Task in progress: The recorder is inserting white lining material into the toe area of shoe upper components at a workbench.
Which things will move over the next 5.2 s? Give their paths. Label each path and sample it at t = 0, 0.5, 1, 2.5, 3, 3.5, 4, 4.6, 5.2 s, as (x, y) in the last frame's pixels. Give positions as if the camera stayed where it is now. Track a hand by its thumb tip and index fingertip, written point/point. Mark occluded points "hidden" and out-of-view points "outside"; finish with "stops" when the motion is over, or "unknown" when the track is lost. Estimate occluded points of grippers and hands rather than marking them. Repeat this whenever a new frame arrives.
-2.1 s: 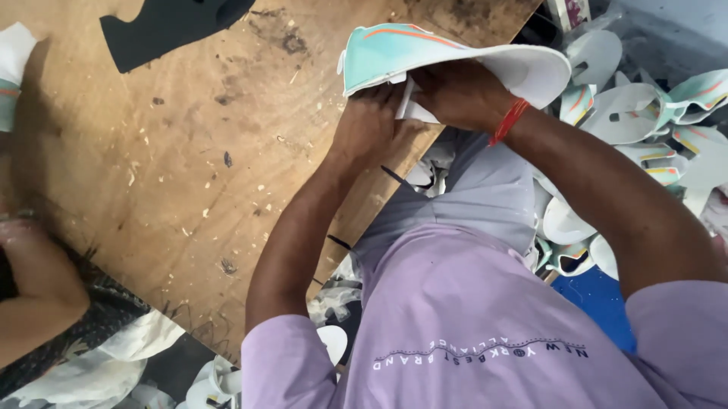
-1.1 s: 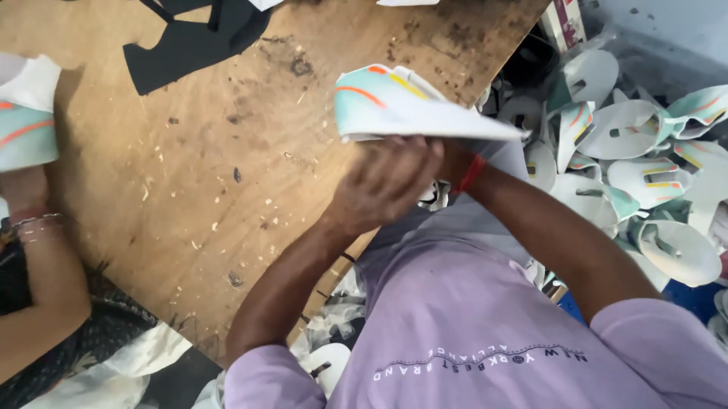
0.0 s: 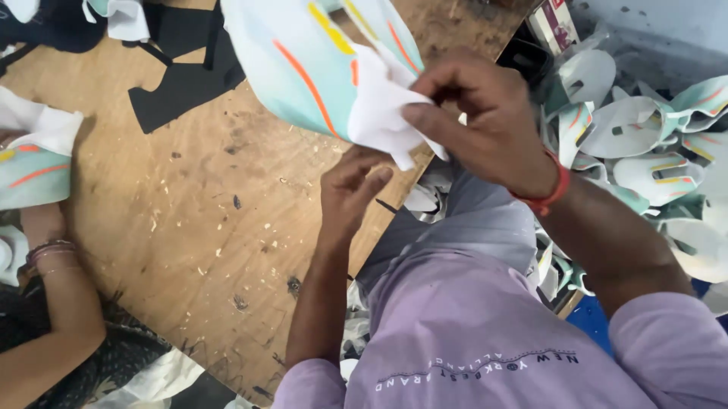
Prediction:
mint and white shoe upper: (336, 68) (415, 163) (403, 167) (396, 147) (238, 122) (339, 101) (332, 88) (361, 118) (374, 82)
left hand: (384, 175)/(380, 144) (393, 186)/(398, 151) (378, 197)/(384, 162) (404, 205)/(399, 168) (345, 141)/(347, 122) (361, 125)/(350, 94) (358, 104)/(356, 98) (371, 131)/(361, 108) (385, 128)/(367, 101)
right hand: (411, 111)/(425, 101) (489, 149)/(471, 131) (464, 207)/(453, 155) (434, 177)/(433, 142) (422, 160)/(427, 147) (391, 124)/(375, 114) (391, 147)/(371, 138) (392, 151)/(373, 133) (399, 87)/(392, 74)

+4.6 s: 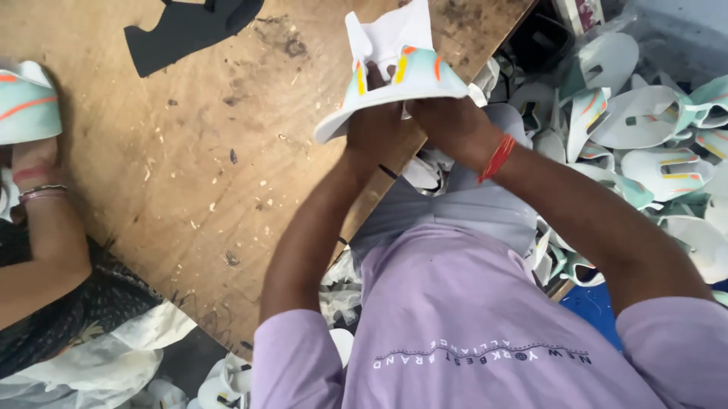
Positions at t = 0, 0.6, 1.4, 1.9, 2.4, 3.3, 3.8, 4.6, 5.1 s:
mint and white shoe upper: (392, 80) (413, 39) (430, 10) (424, 86) (435, 56) (411, 85) (411, 45) (438, 84) (442, 67)
left hand: (397, 96)/(390, 68) (413, 94)/(397, 61) (427, 85)/(414, 50) (440, 103)/(433, 66) (430, 99)/(427, 77) (404, 103)/(407, 72) (419, 68)/(418, 57) (435, 96)/(449, 73) (445, 61)/(444, 43)
right hand: (420, 121)/(402, 99) (435, 48)/(430, 33) (407, 43)/(415, 25) (417, 90)/(414, 68) (425, 80)/(420, 64) (433, 101)/(411, 64) (443, 99)/(431, 71) (448, 76)/(446, 46) (406, 97)/(398, 55)

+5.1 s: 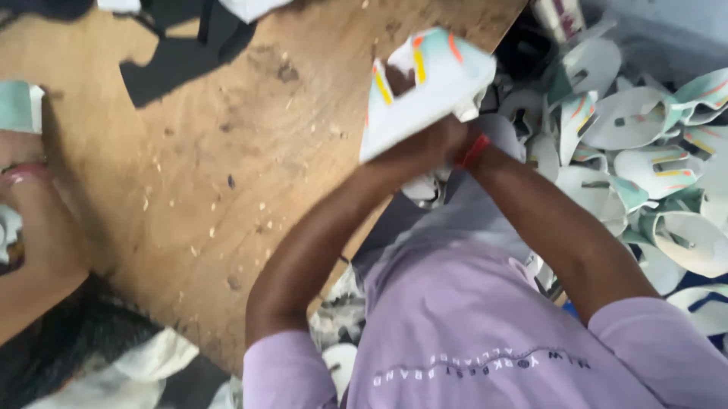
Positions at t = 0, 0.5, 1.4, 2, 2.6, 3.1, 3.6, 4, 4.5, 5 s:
mint and white shoe upper: (423, 91) (326, 97) (342, 91) (359, 108) (354, 110) (335, 118) (378, 81) (450, 65) (443, 79) (437, 78)
left hand: (425, 85)/(423, 68) (367, 104)/(359, 79) (374, 89)/(373, 68) (372, 108)/(374, 86) (363, 128)/(357, 99) (391, 167)/(392, 146) (401, 104)/(375, 69) (397, 106)/(388, 63) (385, 97)/(385, 80) (394, 112)/(393, 96)
right hand: (391, 121)/(380, 83) (387, 101)/(368, 80) (390, 91)/(386, 79) (403, 133)/(387, 109) (381, 171)/(373, 111) (360, 145)/(347, 126) (421, 104)/(421, 111) (415, 92)/(395, 72) (380, 116)/(378, 71) (397, 90)/(392, 63)

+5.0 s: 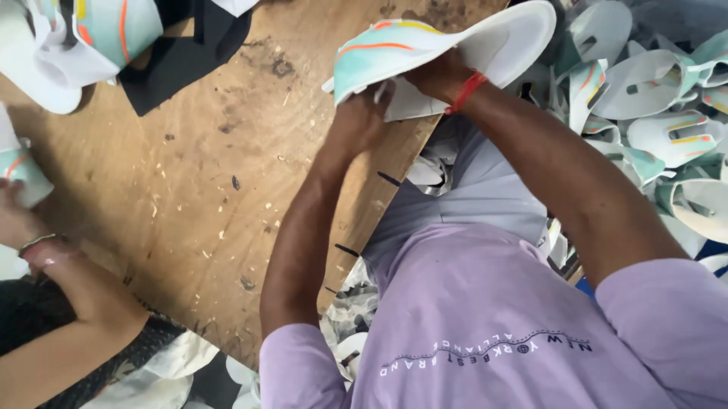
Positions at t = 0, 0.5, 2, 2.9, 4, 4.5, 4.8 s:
mint and white shoe upper: (438, 51) (445, 63) outside (671, 143) stops
mint and white shoe upper: hidden hidden hidden (422, 156) (364, 38) (347, 72) (360, 52)
left hand: (394, 89)/(393, 73) (432, 135)/(404, 76) unknown
right hand: (397, 66)/(391, 38) (427, 118)/(414, 94) (412, 126)/(403, 116) (470, 113)/(435, 94) (431, 50)/(429, 27) (380, 127)/(378, 122) (399, 76)/(382, 55)

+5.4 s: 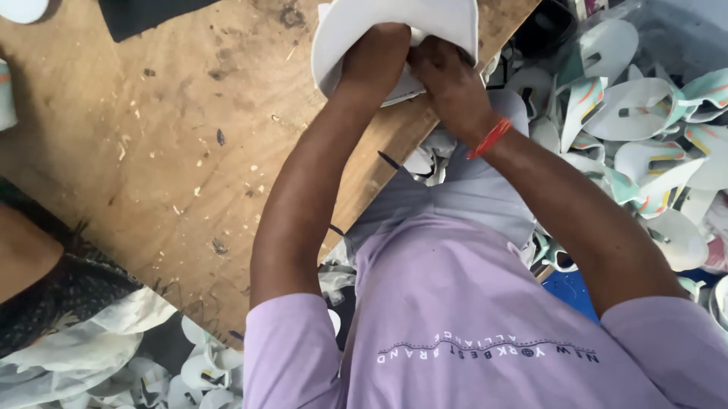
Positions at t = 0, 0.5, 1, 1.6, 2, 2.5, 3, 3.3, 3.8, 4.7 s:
mint and white shoe upper: (392, 25) (387, 29) (388, 43) (391, 53) (421, 17) (395, 51) outside (427, 3) (434, 70) (397, 30)
left hand: (396, 46)/(396, 39) (395, 59)/(401, 35) (398, 56)/(400, 45) (396, 69)/(377, 35) (410, 71)/(396, 40) (433, 76)/(413, 38) (424, 64)/(413, 22) (425, 75)/(414, 48) (453, 79)/(440, 64) (403, 65)/(410, 39)
right hand: (425, 81)/(407, 64) (424, 96)/(409, 71) (428, 98)/(415, 81) (396, 87)/(388, 64) (451, 24)/(458, 27) (386, 56)/(382, 25) (393, 25)/(395, 1) (413, 40)/(410, 26) (409, 73)/(404, 32) (446, 90)/(426, 53)

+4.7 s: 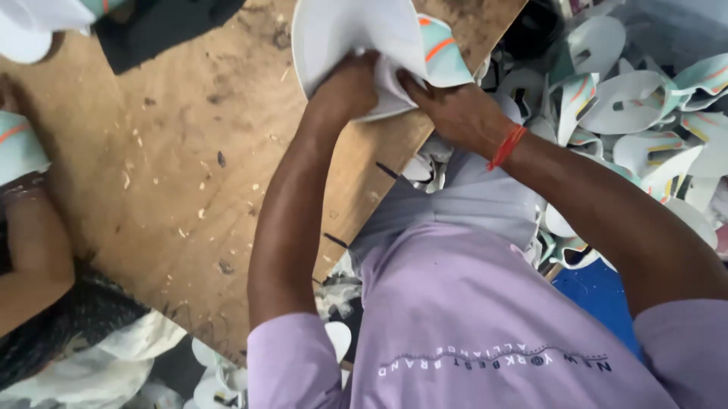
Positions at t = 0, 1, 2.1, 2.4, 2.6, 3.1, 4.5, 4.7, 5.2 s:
mint and white shoe upper: (375, 48) (391, 38) (426, 48) (432, 71) (370, 69) (385, 65) (380, 88) (370, 93) (393, 71)
left hand: (385, 80)/(389, 55) (389, 59)/(387, 48) (422, 86)/(421, 58) (427, 81)/(431, 60) (378, 72)/(380, 43) (408, 83)/(400, 33) (419, 143)/(416, 112) (418, 146)/(425, 115) (394, 97)/(361, 60)
right hand: (428, 101)/(404, 67) (418, 87)/(405, 59) (429, 63)/(417, 36) (407, 101)/(400, 66) (410, 104)/(403, 69) (419, 78)/(406, 49) (386, 114)/(377, 94) (394, 124)/(388, 105) (403, 153)/(397, 151)

